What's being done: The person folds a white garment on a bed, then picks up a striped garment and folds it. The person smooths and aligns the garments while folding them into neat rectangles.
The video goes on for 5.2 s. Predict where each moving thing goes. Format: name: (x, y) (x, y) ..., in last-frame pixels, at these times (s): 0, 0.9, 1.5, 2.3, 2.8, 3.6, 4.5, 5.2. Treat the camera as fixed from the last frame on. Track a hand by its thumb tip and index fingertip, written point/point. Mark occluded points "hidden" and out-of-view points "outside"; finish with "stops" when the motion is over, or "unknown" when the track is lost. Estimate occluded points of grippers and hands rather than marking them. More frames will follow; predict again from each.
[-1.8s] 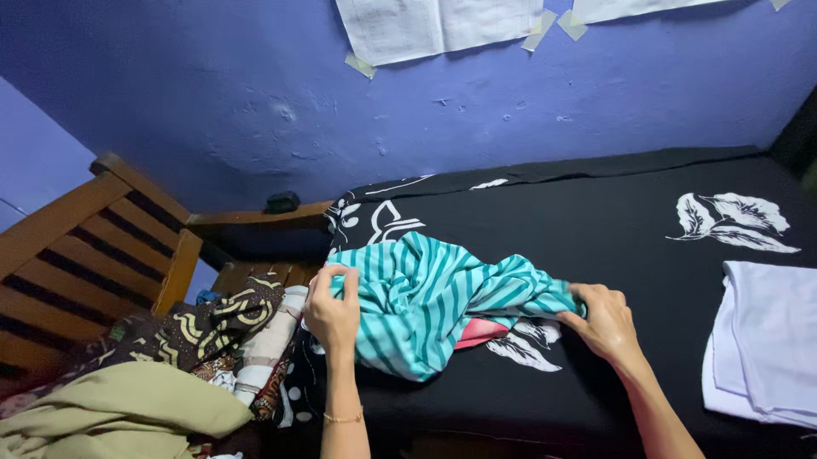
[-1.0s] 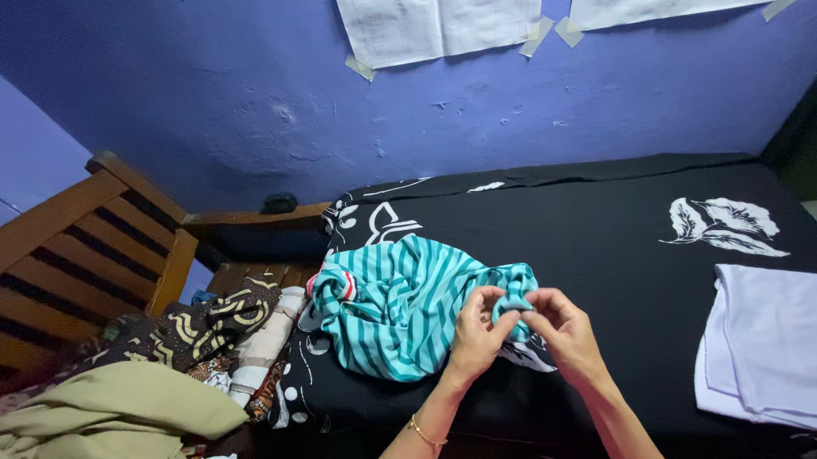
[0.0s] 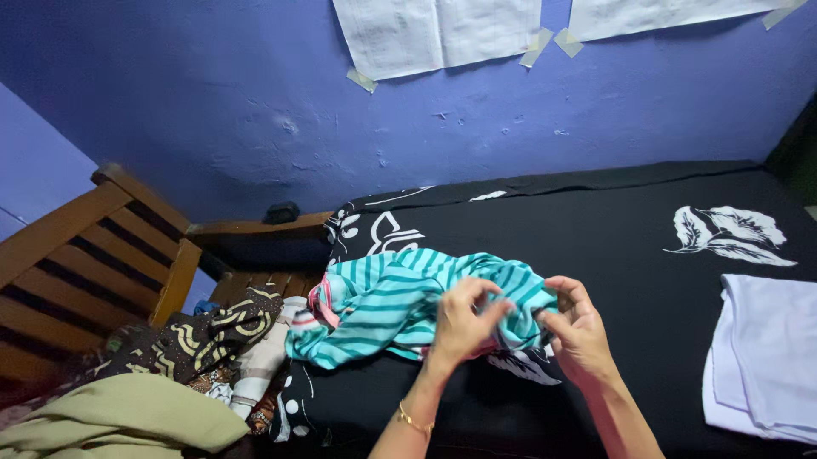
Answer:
teal striped long-sleeved garment: (415, 301) (411, 300) (406, 302) (405, 301) (435, 269) (403, 284) stops
left hand: (514, 307)/(494, 291) (481, 299)/(490, 305) (477, 307)/(483, 296) (501, 320)/(506, 304) (410, 280)/(414, 262) (525, 334)/(500, 306) (479, 312)/(489, 316) (495, 324)/(497, 317)
right hand: (537, 313)/(546, 282) (531, 320)/(521, 318) (534, 324)/(524, 305) (526, 323)/(523, 312) (692, 288)/(695, 286) (523, 330)/(519, 317) (542, 331)/(530, 324) (517, 345)/(524, 322)

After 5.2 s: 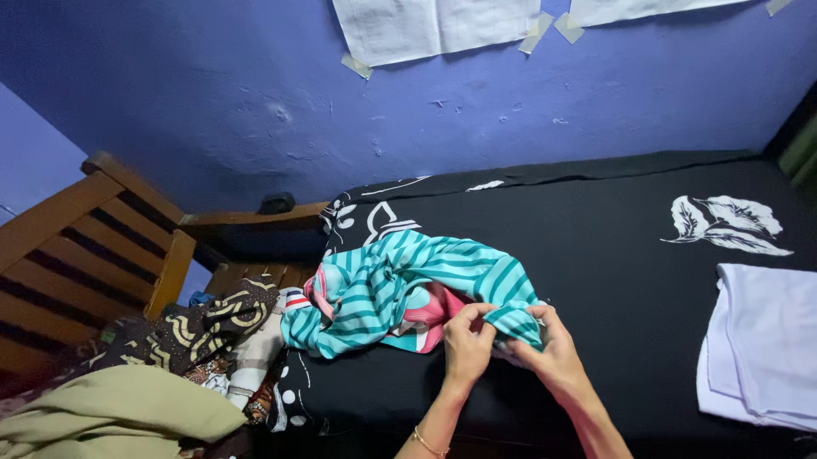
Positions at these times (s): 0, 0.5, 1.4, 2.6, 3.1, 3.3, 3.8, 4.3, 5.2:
teal striped long-sleeved garment: (402, 278) (400, 278) (398, 281) (412, 279) (423, 277) (450, 287) (469, 312) (474, 311) (488, 232)
left hand: (493, 318)/(495, 310) (492, 308)/(504, 312) (487, 321)/(485, 311) (454, 345)/(452, 332) (365, 335)/(362, 305) (368, 331)/(367, 312) (351, 286)/(328, 266) (431, 299)/(399, 268) (369, 275)/(358, 268)
right hand: (515, 339)/(522, 315) (530, 326)/(520, 315) (529, 320)/(526, 311) (682, 284)/(676, 280) (500, 313)/(506, 267) (560, 269)/(552, 246) (615, 266)/(611, 255) (499, 329)/(537, 270) (605, 245)/(617, 246)

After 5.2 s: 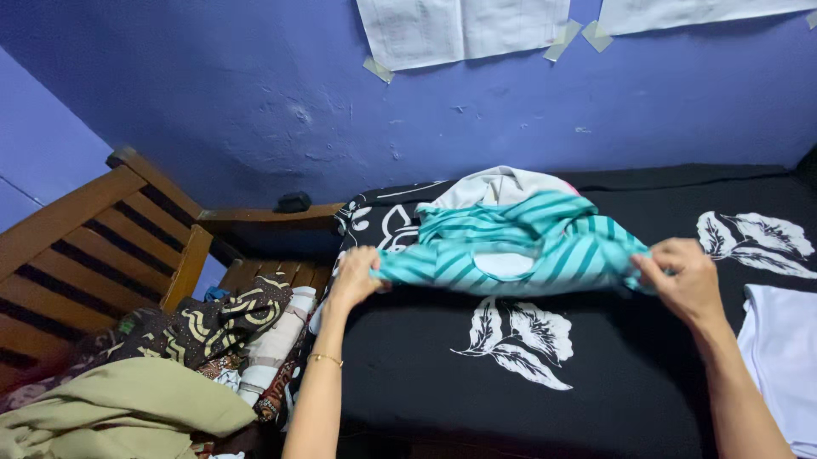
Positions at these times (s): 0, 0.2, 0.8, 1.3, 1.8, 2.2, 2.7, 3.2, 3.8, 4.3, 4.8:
teal striped long-sleeved garment: (508, 240) (509, 245) (512, 248) (509, 268) (487, 290) (455, 306) (460, 304) (514, 323) (492, 332) (521, 309) (544, 272)
left hand: (385, 276)/(374, 268) (417, 284)/(402, 274) (450, 275)/(444, 267) (432, 325)/(427, 316) (352, 315)/(372, 295) (319, 307)/(322, 283) (396, 327)/(362, 288) (349, 297)/(349, 275) (389, 295)/(359, 265) (359, 243)/(347, 236) (344, 193)/(329, 195)
right hand: (630, 261)/(642, 263) (613, 279)/(624, 279) (584, 295)/(586, 272) (596, 344)/(596, 320) (480, 446)/(499, 439) (521, 340)/(510, 310) (590, 248)/(584, 240) outside/(805, 311) (535, 255)/(557, 237) (688, 206)/(695, 194) (750, 160)/(756, 158)

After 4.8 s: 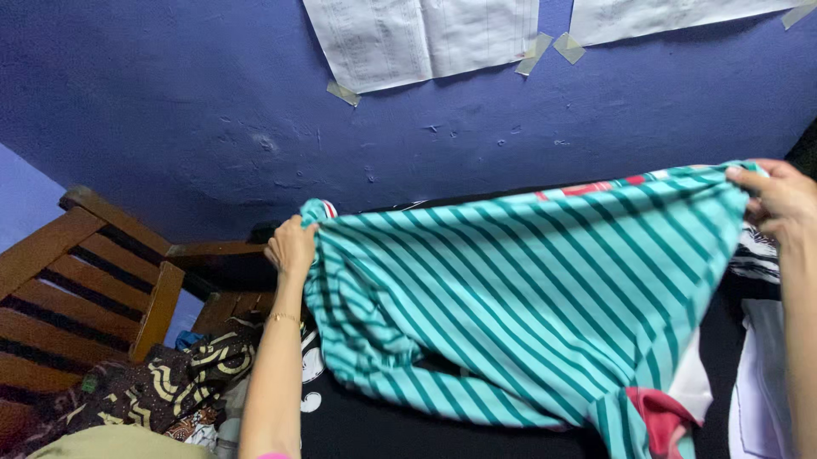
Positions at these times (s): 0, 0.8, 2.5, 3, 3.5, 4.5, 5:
teal striped long-sleeved garment: (530, 293) (518, 279) (550, 314) (572, 308) (553, 342) (547, 340) (541, 318)
left hand: (318, 225)/(301, 228) (425, 374)/(437, 344) (332, 393)/(300, 363) (304, 387)/(300, 371) (322, 331)/(301, 324) (360, 251)/(330, 247) (325, 227)/(324, 227)
right hand: (727, 166)/(733, 164) (623, 350)/(639, 313) unknown

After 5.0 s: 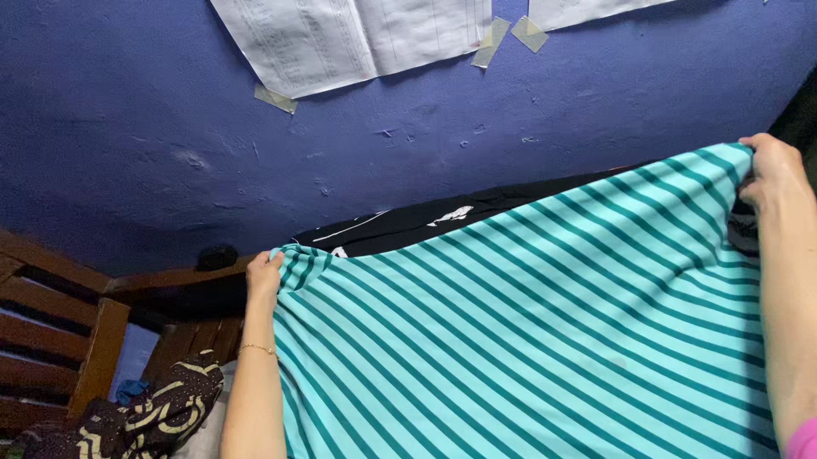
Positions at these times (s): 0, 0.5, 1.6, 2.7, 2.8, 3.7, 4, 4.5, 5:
teal striped long-sleeved garment: (530, 338) (528, 340) (529, 340) (543, 349) (541, 349) (552, 345) (553, 345) (548, 348) (543, 352)
left hand: (283, 252)/(283, 253) (287, 268)/(279, 247) (283, 268)/(277, 253) (369, 368)/(351, 335) stops
right hand: (735, 133)/(730, 139) (716, 136)/(733, 136) (750, 136)/(757, 138) (699, 285)/(732, 275) (695, 285)/(722, 270) (769, 286)/(815, 286) (765, 298)/(814, 295) (785, 282)/(800, 266) (742, 254)/(766, 243)

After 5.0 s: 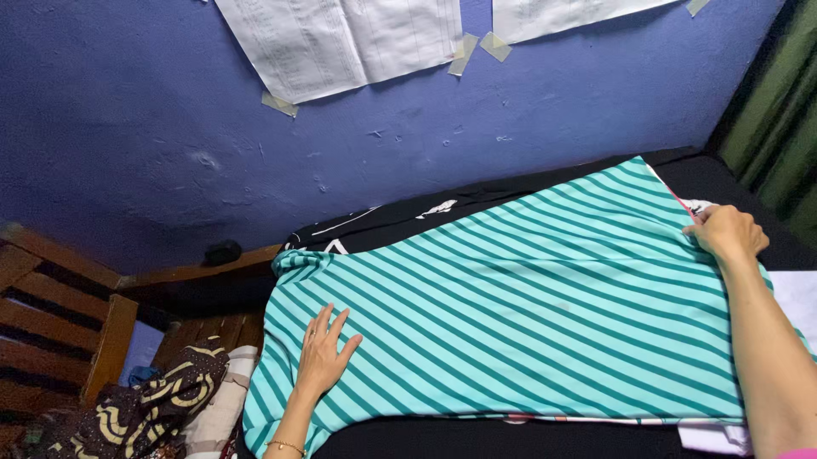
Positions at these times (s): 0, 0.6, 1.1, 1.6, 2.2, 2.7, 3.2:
left hand: (360, 336)/(346, 311) (383, 387)/(379, 352) (350, 402)/(365, 376) (302, 391)/(318, 365) (302, 418)/(312, 393) (283, 453)/(269, 433) (262, 378)/(260, 348)
right hand: (678, 231)/(697, 221) (731, 275)/(770, 270) (763, 340)/(799, 340) (816, 341)/(813, 336) (785, 378)/(793, 363) (801, 398)/(796, 369) (788, 274)/(792, 270)

